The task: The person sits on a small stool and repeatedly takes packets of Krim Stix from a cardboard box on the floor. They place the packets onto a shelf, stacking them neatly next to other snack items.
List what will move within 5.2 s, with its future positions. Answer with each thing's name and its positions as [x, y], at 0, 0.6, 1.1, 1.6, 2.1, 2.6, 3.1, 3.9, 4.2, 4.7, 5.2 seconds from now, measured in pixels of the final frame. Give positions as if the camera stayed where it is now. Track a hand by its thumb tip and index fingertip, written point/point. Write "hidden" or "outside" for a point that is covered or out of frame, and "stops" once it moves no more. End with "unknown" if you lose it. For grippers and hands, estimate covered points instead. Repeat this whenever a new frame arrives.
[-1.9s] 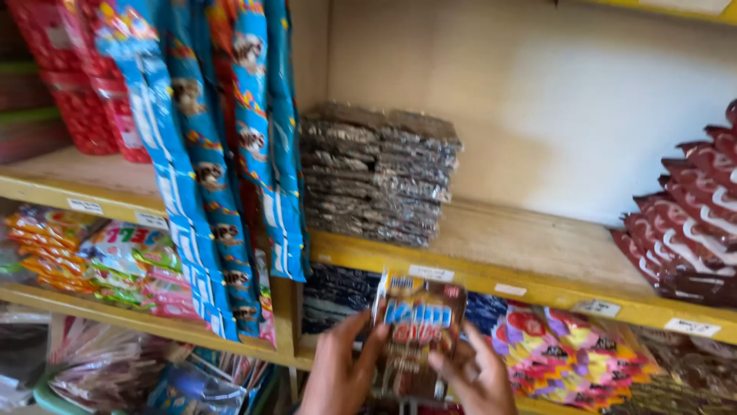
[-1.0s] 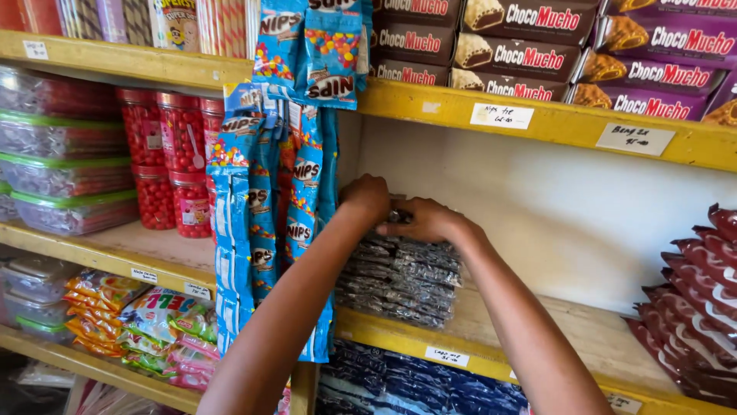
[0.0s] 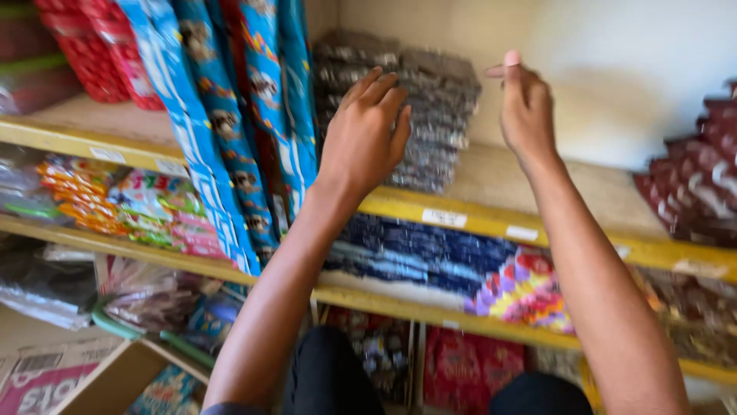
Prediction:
brown Krim Stix packet: hidden hidden hidden [341, 353] [379, 355] [395, 345] [400, 348] [398, 350] [400, 351] [399, 333] [417, 231]
left hand: [406, 107]/[401, 90] [385, 353]/[369, 350] [336, 359]/[326, 353] [328, 359]/[327, 356] [372, 377]/[371, 355] [391, 362]/[397, 351] [397, 363]/[400, 348] [387, 356]/[387, 351] [383, 344]/[387, 343] [380, 343]/[379, 332] [386, 237]/[374, 197]
right hand: [512, 61]/[484, 82] [423, 330]/[416, 324] [333, 368]/[333, 354] [341, 364]/[345, 371] [390, 358]/[388, 352] [405, 369]/[408, 359] [406, 369]/[410, 363] [402, 372]/[405, 357] [404, 372]/[408, 358] [414, 349]/[415, 339] [438, 255]/[471, 208]

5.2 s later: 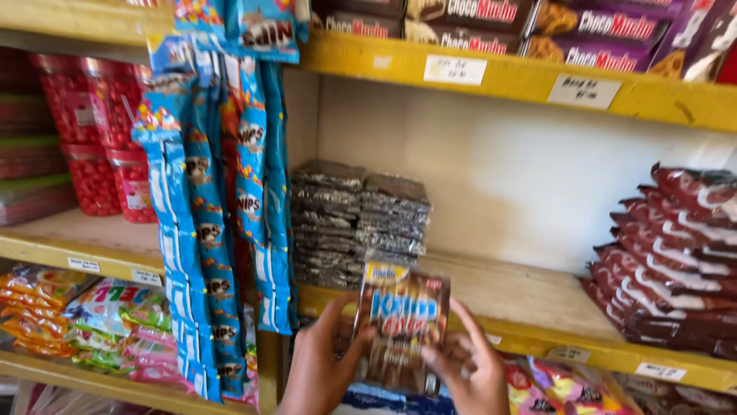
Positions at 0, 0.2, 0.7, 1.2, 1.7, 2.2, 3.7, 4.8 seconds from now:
brown Krim Stix packet: [401, 326] [417, 236] [399, 194] [394, 194] [398, 178] stops
left hand: [371, 335]/[359, 293] [391, 240]/[377, 206] [394, 220]/[389, 207] [383, 217]/[386, 202] [373, 305]/[380, 290] outside outside outside
right hand: [425, 355]/[453, 305] [443, 252]/[454, 221] [405, 219]/[415, 192] [418, 214]/[418, 193] [435, 310]/[435, 289] outside outside outside

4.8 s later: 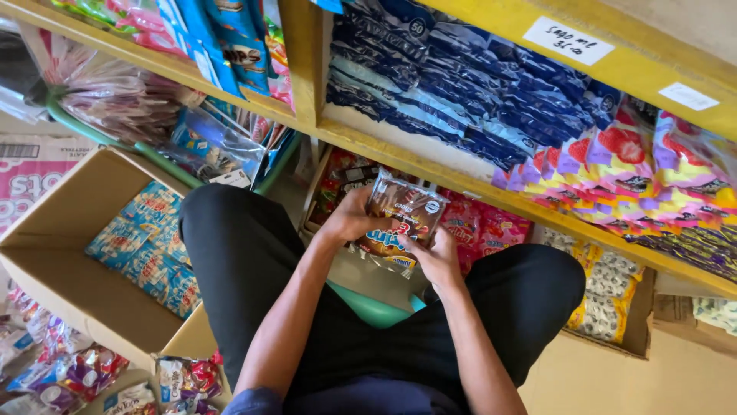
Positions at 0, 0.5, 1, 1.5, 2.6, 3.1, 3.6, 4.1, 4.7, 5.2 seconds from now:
brown Krim Stix packet: [400, 221] [390, 202] [400, 241] [397, 217] [389, 219] outside hidden outside outside outside
left hand: [397, 226]/[397, 202] [379, 208]/[383, 189] [390, 239]/[381, 250] [375, 206]/[380, 223] [392, 221]/[393, 199] [428, 25]/outside outside outside outside outside
right hand: [401, 238]/[408, 222] [405, 238]/[404, 209] [428, 225]/[434, 204] [424, 220]/[415, 211] [401, 235]/[405, 217] [511, 65]/outside outside outside outside outside

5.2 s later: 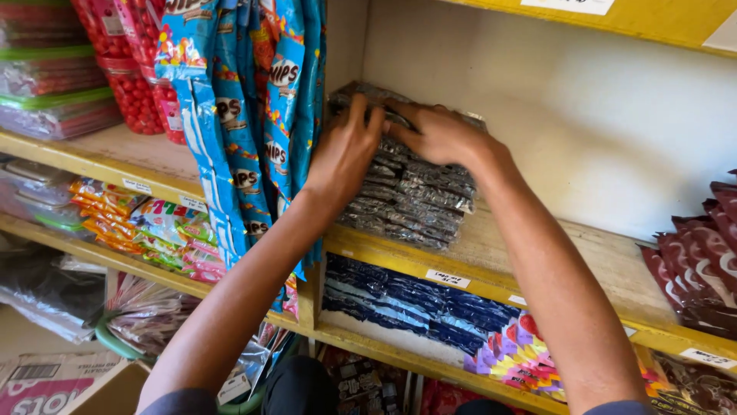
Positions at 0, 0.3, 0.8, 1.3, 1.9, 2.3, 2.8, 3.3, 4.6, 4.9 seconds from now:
brown Krim Stix packet: [380, 101] [393, 80] stops
brown Krim Stix packet: hidden hidden hidden hidden [371, 374] [371, 374] [385, 390] [404, 387] stops
left hand: [356, 137]/[369, 116] [361, 151]/[382, 108] [395, 358]/[395, 343] [379, 356]/[373, 365] [380, 406]/[367, 396] [376, 413]/[369, 405] [382, 406]/[369, 365] [393, 375]/[394, 374] [395, 408]/[394, 388] [399, 413]/[399, 385]
right hand: [388, 131]/[388, 104] [410, 168]/[440, 98] [479, 266]/[480, 257] [397, 375]/[394, 371] [393, 404]/[395, 380] [395, 398]/[394, 386] [405, 404]/[403, 386] [405, 391]/[402, 376] [410, 400]/[411, 378] [413, 403]/[409, 382]

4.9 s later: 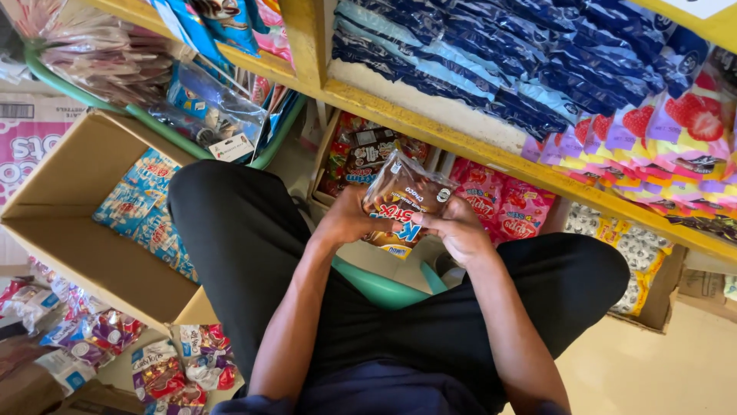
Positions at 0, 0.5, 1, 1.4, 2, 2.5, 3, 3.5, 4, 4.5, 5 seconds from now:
brown Krim Stix packet: [403, 205] [398, 223] [389, 192] [400, 200] [401, 197] [426, 165] hidden hidden hidden hidden hidden
left hand: [398, 229]/[401, 201] [380, 250]/[383, 229] [393, 209]/[392, 200] [394, 214]/[396, 198] [396, 225]/[393, 204] [400, 209]/[401, 156] unknown
right hand: [415, 219]/[413, 196] [401, 242]/[401, 219] [419, 207]/[416, 196] [419, 206]/[415, 193] [414, 216]/[410, 206] [456, 187]/[457, 156] unknown

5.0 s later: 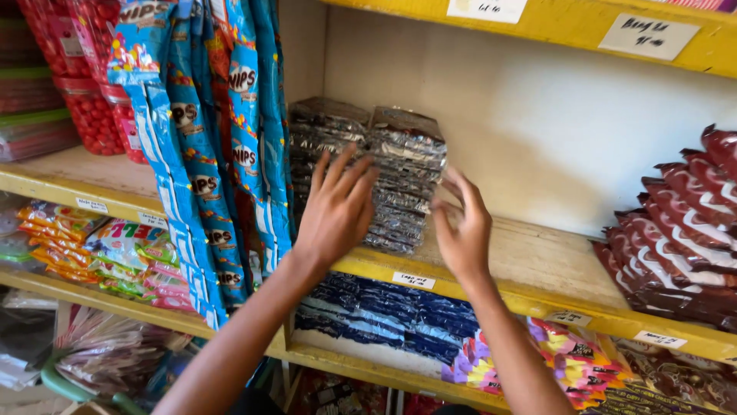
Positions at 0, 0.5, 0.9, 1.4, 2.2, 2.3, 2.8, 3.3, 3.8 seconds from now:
brown Krim Stix packet: hidden hidden [323, 401] [323, 401] [323, 401] [323, 401] [328, 403] [323, 409] outside
left hand: [367, 197]/[375, 168] outside outside/[297, 396] [365, 414]/[365, 395] [331, 404]/[327, 406] [328, 399]/[324, 403] outside outside outside/[321, 414]
right hand: [435, 201]/[447, 169] outside outside outside [345, 401]/[344, 397] [328, 414]/[329, 407] outside/[339, 408] outside outside/[357, 385]

